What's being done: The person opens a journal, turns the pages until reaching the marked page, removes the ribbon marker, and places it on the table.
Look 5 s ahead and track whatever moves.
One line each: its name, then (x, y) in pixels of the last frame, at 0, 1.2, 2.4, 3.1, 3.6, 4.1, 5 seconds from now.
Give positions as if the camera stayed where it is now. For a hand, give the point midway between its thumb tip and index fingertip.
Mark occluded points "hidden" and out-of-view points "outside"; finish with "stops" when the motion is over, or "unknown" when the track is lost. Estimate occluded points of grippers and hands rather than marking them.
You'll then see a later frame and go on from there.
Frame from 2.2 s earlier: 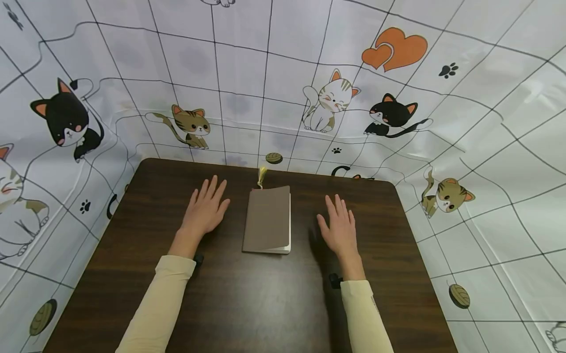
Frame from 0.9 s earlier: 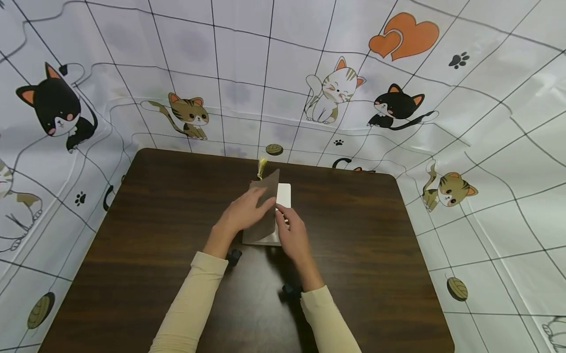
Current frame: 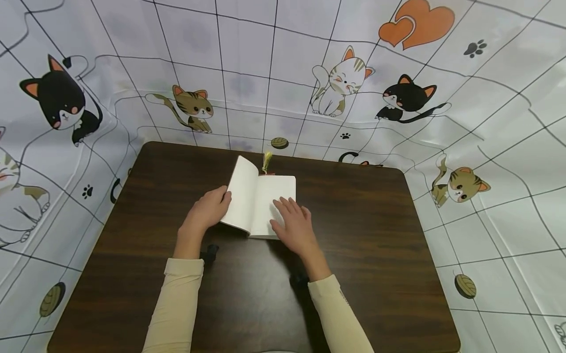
left hand: (229, 195) (225, 191) (224, 192) (216, 189) stops
right hand: (269, 210) (267, 219) (239, 221) (263, 224) (268, 224) (273, 218) (252, 212)

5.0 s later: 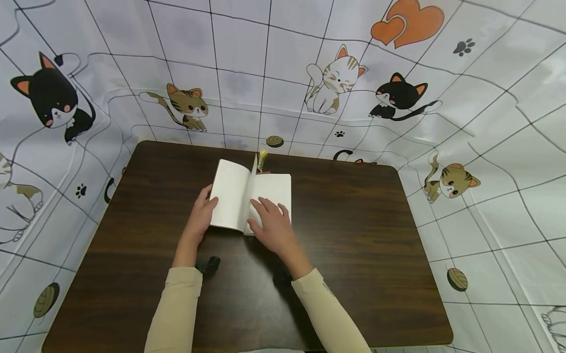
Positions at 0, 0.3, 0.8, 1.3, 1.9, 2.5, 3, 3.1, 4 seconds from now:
right hand: (247, 210) (235, 218) (233, 218) (248, 213) (258, 224) (258, 226) (262, 228) (264, 226) (247, 209)

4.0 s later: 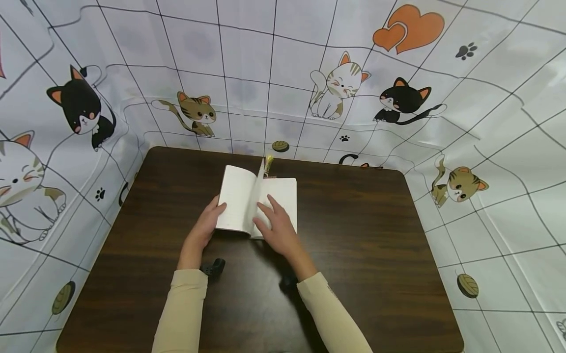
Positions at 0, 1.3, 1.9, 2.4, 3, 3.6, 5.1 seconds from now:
right hand: (253, 211) (252, 222) (266, 227) (266, 227) (269, 228) (275, 207) (238, 219)

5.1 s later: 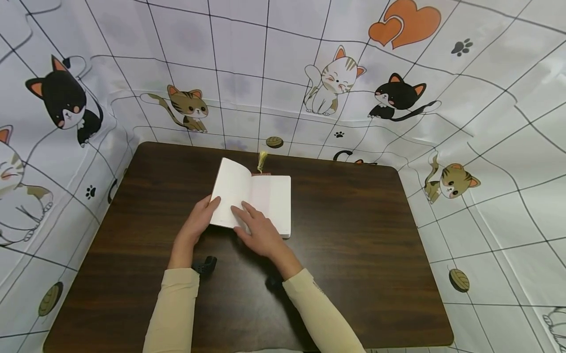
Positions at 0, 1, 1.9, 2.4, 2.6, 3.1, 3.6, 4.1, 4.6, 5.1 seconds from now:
red ribbon bookmark with purple tassel: (262, 175) (262, 175) (262, 175) (262, 175) (262, 175) (262, 175) (262, 175) (258, 202) (258, 202) (264, 200)
right hand: (232, 216) (258, 223) (266, 216) (260, 201) (244, 208) (227, 219) (231, 217) (264, 199) (265, 197) (270, 197)

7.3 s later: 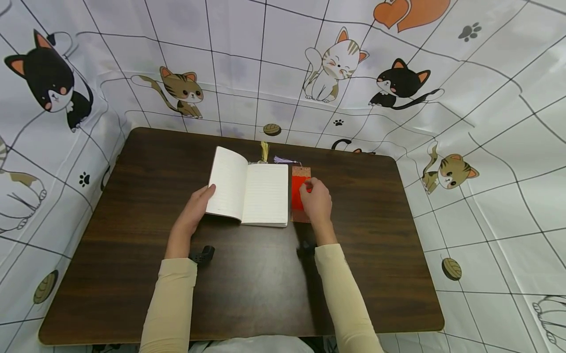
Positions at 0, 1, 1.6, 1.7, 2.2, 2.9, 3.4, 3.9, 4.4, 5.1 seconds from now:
right hand: (299, 184) (247, 208) (253, 213) (253, 213) (257, 219) (265, 213) (269, 190) (239, 201) (226, 211) (242, 210)

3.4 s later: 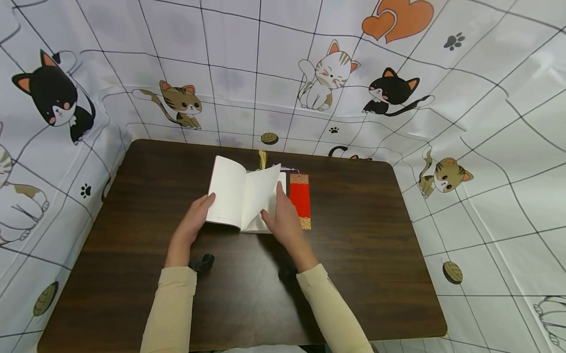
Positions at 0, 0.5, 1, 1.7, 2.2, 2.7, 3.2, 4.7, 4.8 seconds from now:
right hand: (266, 197) (238, 208) (224, 218) (241, 217) (252, 225) (253, 224) (258, 228) (238, 211) (235, 214)

